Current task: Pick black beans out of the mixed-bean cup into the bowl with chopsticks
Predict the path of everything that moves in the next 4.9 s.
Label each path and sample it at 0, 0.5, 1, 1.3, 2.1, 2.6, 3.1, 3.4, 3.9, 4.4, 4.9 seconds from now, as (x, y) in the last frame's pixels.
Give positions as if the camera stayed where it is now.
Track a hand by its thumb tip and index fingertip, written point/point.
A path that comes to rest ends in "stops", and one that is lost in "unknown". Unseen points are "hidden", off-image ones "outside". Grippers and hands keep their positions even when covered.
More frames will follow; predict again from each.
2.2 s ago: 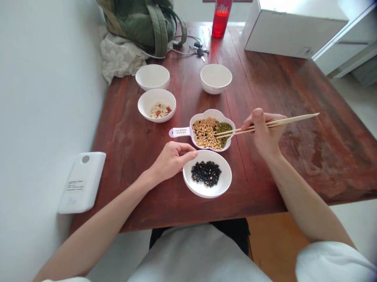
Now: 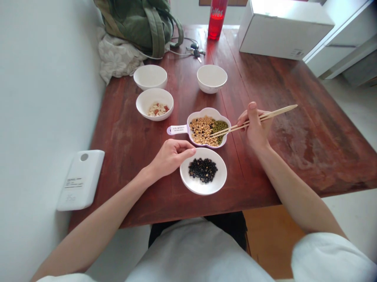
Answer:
pair of wooden chopsticks: (254, 121) (254, 120) (253, 120) (254, 121) (257, 122) (260, 121) (256, 123) (256, 123) (255, 124) (258, 123) (264, 121)
right hand: (253, 102)/(240, 126) (251, 102)/(239, 126) (246, 105)/(237, 126) (245, 105)/(236, 127) (253, 104)/(238, 128) (255, 103)/(240, 126) (246, 108)/(235, 127) (246, 108)/(236, 128) (250, 108)/(236, 130) (256, 107)/(238, 129) (276, 103)/(245, 124)

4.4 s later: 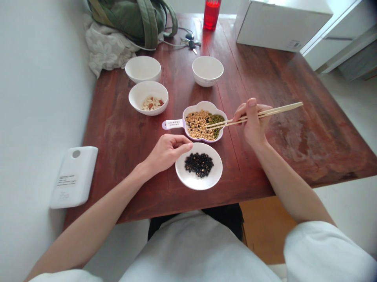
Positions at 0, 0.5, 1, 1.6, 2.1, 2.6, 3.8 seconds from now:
pair of wooden chopsticks: (254, 116) (261, 114) (257, 118) (253, 126) (252, 122) stops
right hand: (253, 99)/(234, 122) (272, 94)/(242, 117) (262, 100)/(235, 126) (254, 113)/(233, 133) (254, 107)/(233, 130) (248, 110)/(233, 130) (256, 107)/(234, 128)

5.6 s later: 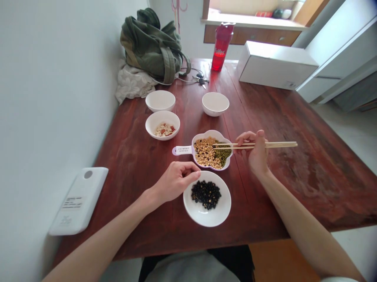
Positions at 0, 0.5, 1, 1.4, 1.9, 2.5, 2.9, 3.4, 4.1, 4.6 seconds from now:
pair of wooden chopsticks: (255, 146) (254, 144) (254, 146) (253, 146) (259, 145) (252, 150) (249, 152) (246, 152) stops
right hand: (261, 131)/(240, 147) (259, 130)/(240, 146) (259, 131)/(239, 147) (255, 132)/(238, 148) (270, 127)/(251, 149) (254, 136)/(235, 152) (248, 140)/(230, 154) (244, 140)/(229, 154) stops

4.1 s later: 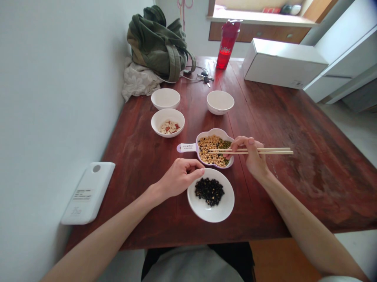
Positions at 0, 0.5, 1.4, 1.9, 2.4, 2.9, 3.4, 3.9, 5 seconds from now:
pair of wooden chopsticks: (251, 151) (250, 152) (251, 151) (250, 152) (251, 155) (252, 155) (253, 154) (253, 154) (259, 151)
right hand: (249, 138)/(233, 152) (247, 140)/(232, 153) (250, 139)/(233, 152) (249, 140)/(234, 154) (246, 143)/(235, 157) (246, 144)/(236, 158) (250, 142)/(237, 157) (252, 141)/(238, 156) (271, 135)/(251, 155)

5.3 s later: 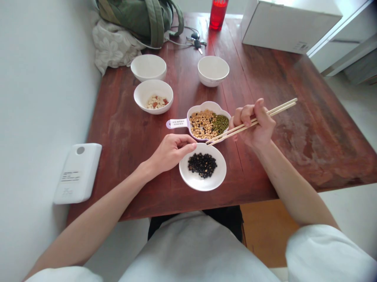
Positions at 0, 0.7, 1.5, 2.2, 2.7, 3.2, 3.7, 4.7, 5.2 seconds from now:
pair of wooden chopsticks: (252, 122) (245, 130) (244, 130) (244, 131) (242, 131) (245, 133) (237, 138) (224, 143) (226, 141)
right hand: (275, 96)/(250, 128) (250, 109)/(239, 137) (242, 114)/(236, 140) (246, 112)/(237, 138) (243, 114)/(235, 139) (241, 121)/(227, 141) (223, 136)/(221, 142) (221, 145)/(215, 153) (215, 150)/(211, 151)

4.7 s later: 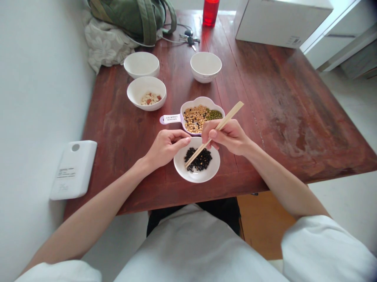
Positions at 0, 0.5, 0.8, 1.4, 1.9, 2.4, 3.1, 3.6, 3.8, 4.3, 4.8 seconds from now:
pair of wooden chopsticks: (214, 135) (216, 132) (214, 132) (222, 119) (220, 121) (218, 122) (218, 119) stops
right hand: (210, 136)/(206, 145) (205, 142)/(201, 143) (205, 142)/(202, 143) (219, 116)/(216, 123) (215, 124)/(211, 128) (211, 127)/(208, 128) (216, 117)/(212, 121) (216, 118)/(213, 122) (217, 119)/(213, 122) (216, 118)/(213, 122) (213, 122)/(211, 125)

